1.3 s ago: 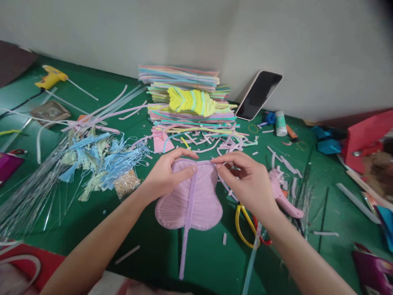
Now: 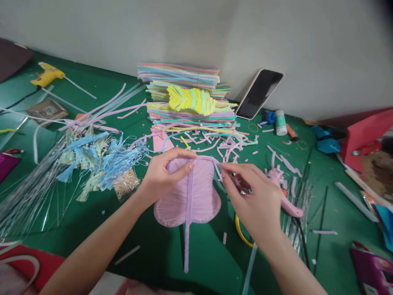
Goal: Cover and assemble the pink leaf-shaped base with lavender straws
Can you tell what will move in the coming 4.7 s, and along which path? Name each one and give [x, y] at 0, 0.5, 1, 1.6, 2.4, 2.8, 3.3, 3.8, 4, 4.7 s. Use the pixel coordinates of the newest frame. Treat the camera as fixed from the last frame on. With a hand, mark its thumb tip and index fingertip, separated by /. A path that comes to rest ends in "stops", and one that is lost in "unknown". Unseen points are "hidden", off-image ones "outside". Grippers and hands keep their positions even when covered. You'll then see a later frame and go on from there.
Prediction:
lavender pipe-cleaner straw: [219, 173] [216, 166] [218, 168] [218, 168] [210, 161] [209, 163] [207, 164] [207, 163] [207, 163] [207, 186]
left hand: [193, 164]/[195, 158] [192, 162]/[195, 154] [192, 165]/[192, 140] [195, 154]/[191, 140] [201, 153]/[197, 137] [200, 153]/[197, 135] [200, 153]/[196, 142] stops
right hand: [230, 173]/[220, 168] [220, 177]/[212, 168] [226, 172]/[218, 165] [229, 167]/[218, 160] [220, 174]/[212, 165] [215, 176]/[209, 165] [210, 181]/[204, 166] [210, 183]/[205, 166] [209, 183]/[205, 166] [206, 184]/[205, 165]

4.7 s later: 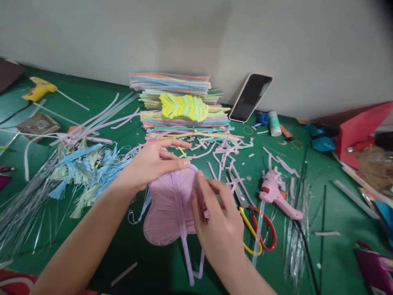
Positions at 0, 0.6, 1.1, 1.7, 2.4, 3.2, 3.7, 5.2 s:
pink leaf-shaped base with stem: [177, 205] [178, 205] [176, 206] [177, 206] [187, 201] [196, 199] [194, 199] [218, 154]
lavender pipe-cleaner straw: [202, 197] [199, 180] [198, 185] [204, 214] [217, 212] [226, 216] [224, 185] [257, 142]
left hand: [192, 163]/[190, 150] [191, 164]/[191, 153] [191, 163]/[189, 154] [193, 163]/[190, 152] [182, 146]/[173, 149] [197, 180]/[196, 161] [198, 175]/[199, 167] [197, 163]/[225, 138]
right hand: [201, 194]/[199, 175] [204, 199]/[199, 183] [200, 201]/[195, 183] [198, 184]/[199, 187] [207, 188]/[207, 180] [219, 185]/[219, 179] [218, 188]/[223, 172] [264, 179]/[265, 141]

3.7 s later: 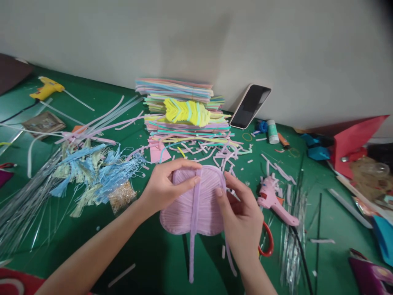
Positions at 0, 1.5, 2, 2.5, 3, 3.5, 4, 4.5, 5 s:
pink leaf-shaped base with stem: [195, 202] [223, 159] [220, 149] [226, 151] [253, 169] [238, 195] [224, 191] [221, 193] [223, 195]
lavender pipe-cleaner straw: [224, 188] [258, 150] [250, 171] [248, 171] [292, 169] [278, 161] [282, 167] [263, 159] [270, 190]
left hand: [200, 178]/[201, 170] [203, 166]/[230, 145] [217, 184]/[255, 174] [215, 188]/[252, 177] unknown
right hand: [218, 192]/[224, 176] [263, 183]/[265, 149] [243, 185]/[266, 170] [240, 187]/[260, 170] [346, 192]/[359, 170] [270, 179]/[291, 164] [314, 158]/[302, 141] [267, 168]/[272, 153] [259, 170]/[257, 158]

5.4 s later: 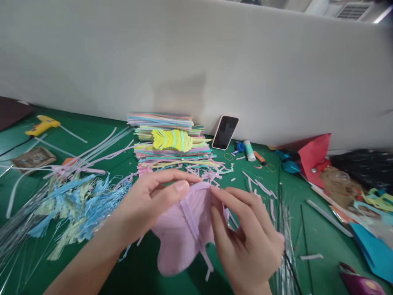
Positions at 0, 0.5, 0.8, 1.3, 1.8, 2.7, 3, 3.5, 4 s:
pink leaf-shaped base with stem: [187, 227] [180, 236] [180, 235] [177, 224] [178, 221] [177, 214] [177, 209] [194, 191] [187, 196]
lavender pipe-cleaner straw: [225, 208] [197, 196] [197, 195] [208, 204] [197, 188] [191, 188] [199, 189] [215, 177] [217, 190]
left hand: [191, 187]/[200, 188] [188, 207]/[193, 191] [189, 201]/[194, 191] [184, 192]/[190, 190] [184, 188]/[186, 190] [183, 185]/[186, 181] [184, 177]/[184, 171] [186, 174]/[184, 158] [186, 172]/[184, 159]
right hand: [219, 202]/[213, 191] [207, 207]/[197, 199] [206, 207]/[196, 196] [207, 204]/[198, 189] [206, 203]/[196, 193] [199, 208]/[192, 195] [195, 193]/[193, 189] [210, 180]/[209, 184] [243, 190]/[243, 182]

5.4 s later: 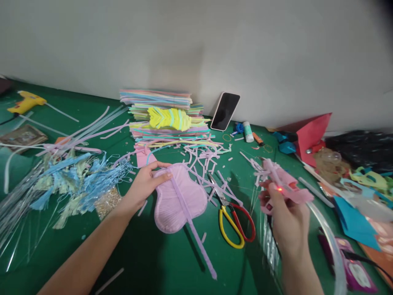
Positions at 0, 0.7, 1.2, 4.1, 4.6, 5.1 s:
pink leaf-shaped base with stem: [179, 197] [187, 205] [188, 206] [187, 205] stops
lavender pipe-cleaner straw: [206, 182] [198, 176] [203, 180] [215, 187] stops
pink hot glue gun: [284, 183] [217, 205] [227, 208] [221, 209] [222, 213] [227, 210]
left hand: [175, 175]/[172, 167] [184, 182]/[180, 176] stops
right hand: [269, 183]/[263, 184] [210, 205]/[219, 215] [217, 209]/[215, 201] [207, 207]/[213, 210] [207, 210]/[213, 211] [213, 210]/[214, 207]

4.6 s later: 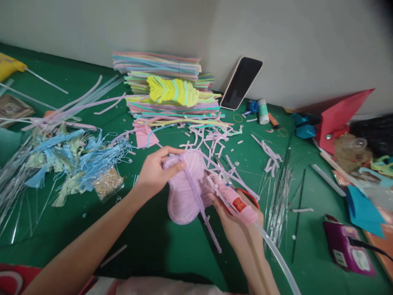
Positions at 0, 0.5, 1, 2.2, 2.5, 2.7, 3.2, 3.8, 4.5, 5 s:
pink leaf-shaped base with stem: [190, 187] [190, 186] [190, 186] [190, 186] [189, 186] [190, 186] [182, 183] [176, 175] stops
lavender pipe-cleaner straw: [222, 170] [223, 170] [223, 170] [222, 170] [222, 170] [222, 170] [203, 164] [202, 159] stops
pink hot glue gun: [232, 199] [240, 197] [236, 193] [238, 197] [241, 197] [240, 197] [239, 194] [266, 182] [256, 179] [235, 181]
left hand: [187, 164]/[183, 156] [187, 163]/[183, 155] [188, 164]/[183, 155] [187, 164]/[183, 154] [187, 164]/[183, 155] [187, 163]/[183, 155] [180, 160]/[177, 152] [307, 268]/outside [298, 268]/outside outside/[263, 244]
right hand: [212, 194]/[218, 195] [220, 195]/[219, 192] [216, 189]/[215, 190] [219, 193]/[217, 186] [220, 194]/[219, 186] [220, 194]/[217, 194] [214, 194]/[220, 196] [248, 186]/[259, 185] [240, 185]/[250, 180] [222, 185]/[227, 182]

